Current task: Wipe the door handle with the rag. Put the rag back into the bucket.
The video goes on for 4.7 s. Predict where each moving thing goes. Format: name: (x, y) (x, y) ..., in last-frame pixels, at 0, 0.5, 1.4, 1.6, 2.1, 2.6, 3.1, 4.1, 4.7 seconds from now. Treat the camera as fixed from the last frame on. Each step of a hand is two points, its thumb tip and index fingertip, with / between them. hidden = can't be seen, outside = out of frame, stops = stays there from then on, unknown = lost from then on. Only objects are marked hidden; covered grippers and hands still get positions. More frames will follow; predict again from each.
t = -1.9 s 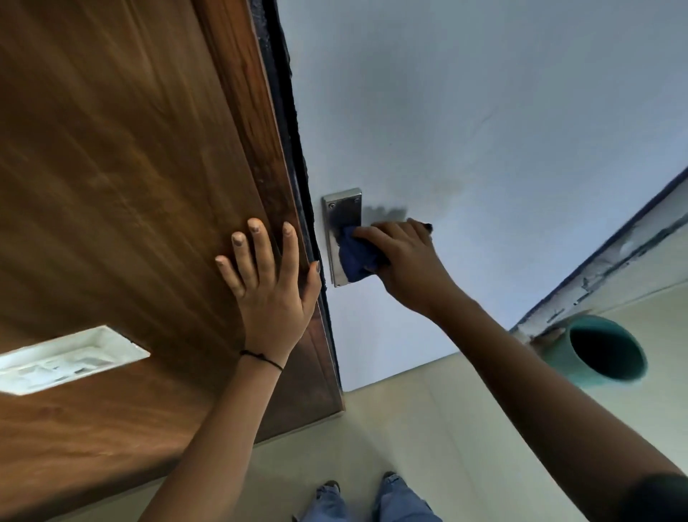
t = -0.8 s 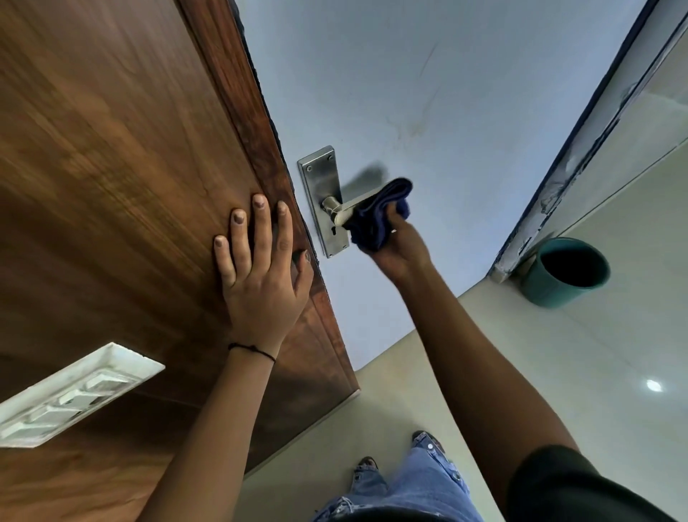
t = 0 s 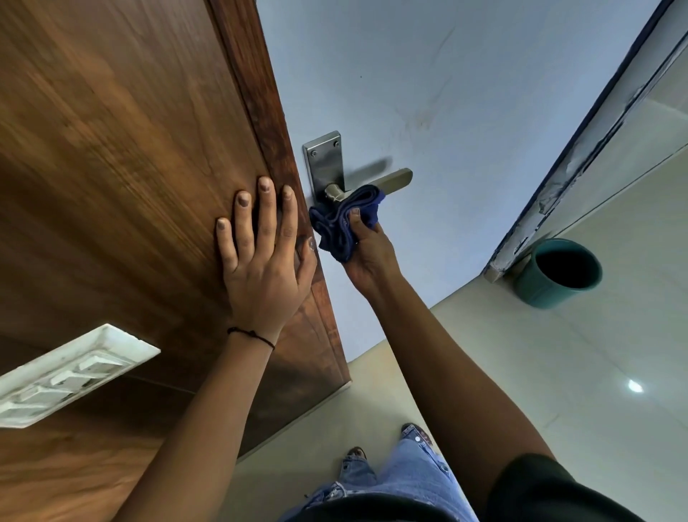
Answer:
dark blue rag: (344, 221) (396, 187) (335, 205) (363, 192) (394, 194) (345, 237) (605, 212) (630, 227) (542, 285)
left hand: (307, 235)/(284, 189) (305, 233)/(285, 189) (307, 237)/(285, 188) (309, 238)/(287, 190) (308, 238)/(288, 189) (311, 233)/(289, 181) (572, 212)/(561, 217) (615, 228)/(612, 230) (536, 284)/(532, 285)
right hand: (346, 217)/(342, 207) (402, 219)/(403, 163) (355, 217)/(338, 199) (372, 193)/(365, 179) (406, 195)/(398, 173) (348, 233)/(346, 213) (620, 208)/(604, 209) (647, 226)/(636, 227) (555, 286)/(552, 287)

